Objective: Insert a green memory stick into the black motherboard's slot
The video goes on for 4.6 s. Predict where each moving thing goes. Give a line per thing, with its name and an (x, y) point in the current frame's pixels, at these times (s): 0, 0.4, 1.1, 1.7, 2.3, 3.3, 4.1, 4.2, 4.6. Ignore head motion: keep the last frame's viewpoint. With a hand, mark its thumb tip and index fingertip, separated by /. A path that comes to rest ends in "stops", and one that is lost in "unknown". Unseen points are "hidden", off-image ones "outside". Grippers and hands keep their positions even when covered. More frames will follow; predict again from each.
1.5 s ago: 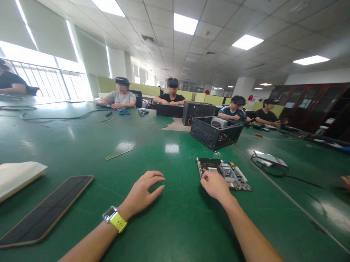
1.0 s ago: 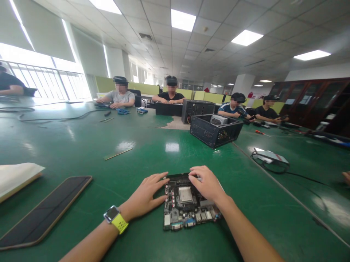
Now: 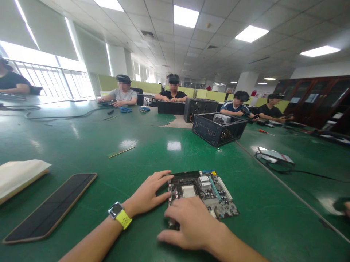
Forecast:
black motherboard: (200, 194) (214, 175) (197, 196) (188, 215) (188, 218) stops
green memory stick: (186, 174) (186, 174) (186, 174) (181, 183) (179, 185) stops
left hand: (170, 193)/(176, 177) (167, 189)/(172, 176) (169, 190)/(174, 178) (170, 194)/(174, 185) (166, 187)/(170, 190) (162, 186)/(165, 185) (159, 183)/(162, 180) (159, 185)/(163, 182) (158, 181)/(161, 178)
right hand: (164, 229)/(170, 219) (193, 189)/(192, 190) (185, 190)/(181, 189) (192, 182)/(187, 181) (191, 184)/(187, 184) stops

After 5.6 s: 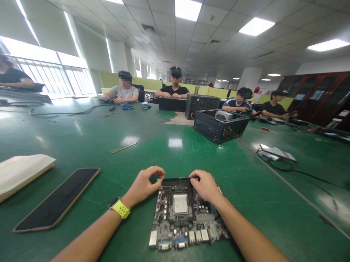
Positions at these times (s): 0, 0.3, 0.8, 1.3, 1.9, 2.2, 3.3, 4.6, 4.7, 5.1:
black motherboard: (188, 212) (188, 212) (188, 212) (188, 212) (188, 212) (187, 212) (188, 212) (211, 184) (224, 169) (215, 177)
green memory stick: (178, 180) (178, 180) (178, 180) (178, 180) (178, 180) (178, 180) (179, 180) (196, 164) stops
right hand: (193, 180)/(189, 180) (193, 180)/(189, 179) (192, 180)/(188, 180) (191, 179)/(188, 179) (191, 179)/(188, 179) (191, 179)/(188, 179) (191, 180)/(188, 179) (180, 195)/(181, 197) (200, 176)/(200, 177) (190, 190)/(190, 193)

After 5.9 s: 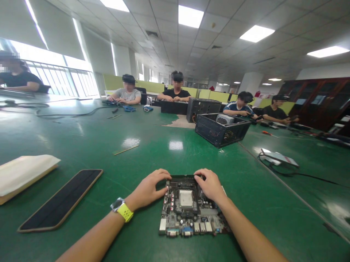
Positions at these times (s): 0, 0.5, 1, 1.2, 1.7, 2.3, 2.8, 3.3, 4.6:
black motherboard: (194, 205) (193, 206) (193, 206) (194, 206) (195, 206) (230, 170) (199, 203) (195, 208) (194, 209)
left hand: (168, 188)/(174, 180) (169, 188)/(174, 177) (169, 187)/(174, 178) (169, 187)/(174, 178) (168, 184)/(172, 176) (165, 180)/(170, 175) (165, 181)/(170, 177) (169, 188)/(174, 182) (169, 189)/(174, 185)
right hand: (196, 176)/(194, 177) (196, 176)/(194, 177) (196, 177)/(194, 177) (196, 177)/(194, 175) (180, 193)/(180, 190) (209, 176)/(208, 179) (180, 212)/(174, 210) (196, 178)/(193, 176) (196, 177)/(192, 177)

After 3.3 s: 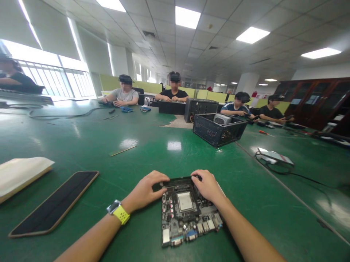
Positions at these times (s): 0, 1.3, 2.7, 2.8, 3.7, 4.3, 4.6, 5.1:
black motherboard: (192, 208) (192, 209) (209, 180) (198, 193) (190, 209) stops
green memory stick: (181, 180) (181, 181) (195, 165) (195, 165) (181, 180) stops
left hand: (167, 189)/(171, 183) (166, 190)/(171, 186) (163, 182)/(167, 180) (163, 182)/(168, 179) (165, 193)/(167, 187) (165, 194)/(172, 175) stops
right hand: (193, 178)/(191, 176) (194, 177)/(190, 177) (183, 195)/(185, 197) (177, 203)/(175, 202) (195, 180)/(191, 179) stops

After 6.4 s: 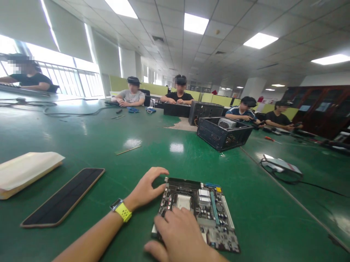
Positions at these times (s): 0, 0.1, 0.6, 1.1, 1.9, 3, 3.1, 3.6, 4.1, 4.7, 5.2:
black motherboard: (194, 213) (194, 212) (223, 184) (209, 195) (192, 214) (192, 214) (192, 214) (192, 214) (192, 214) (192, 214) (196, 211)
left hand: (166, 184)/(169, 175) (165, 183)/(169, 175) (163, 181)/(167, 175) (165, 184)/(169, 179) (168, 192)/(172, 185) (168, 192)/(174, 185) (168, 192)/(173, 186) (169, 192)/(174, 185) (168, 193)/(173, 185) (164, 183)/(169, 175) (163, 181)/(167, 175)
right hand: (147, 249)/(158, 229) (148, 241)/(157, 232) (196, 186)/(196, 189) (182, 204)/(181, 209) (199, 183)/(195, 183) (198, 183)/(194, 183) (198, 183)/(194, 183) (198, 184)/(193, 183) (198, 184)/(192, 183) (188, 189)/(186, 189) (148, 243)/(159, 237)

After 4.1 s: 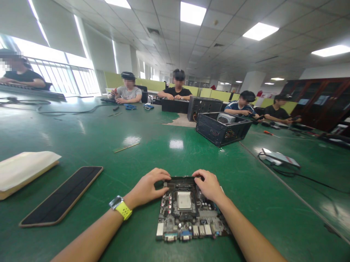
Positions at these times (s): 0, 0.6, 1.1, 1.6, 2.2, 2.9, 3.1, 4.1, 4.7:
black motherboard: (192, 208) (192, 208) (196, 205) (232, 172) (196, 208) stops
left hand: (168, 188)/(173, 181) (164, 179)/(168, 171) (162, 178)/(167, 171) (163, 178)/(167, 174) (168, 185)/(170, 181) (169, 187)/(175, 180) stops
right hand: (197, 179)/(192, 178) (188, 184)/(186, 185) (150, 238)/(161, 231) (209, 172)/(210, 177) (183, 192)/(181, 198) (199, 178)/(196, 177) stops

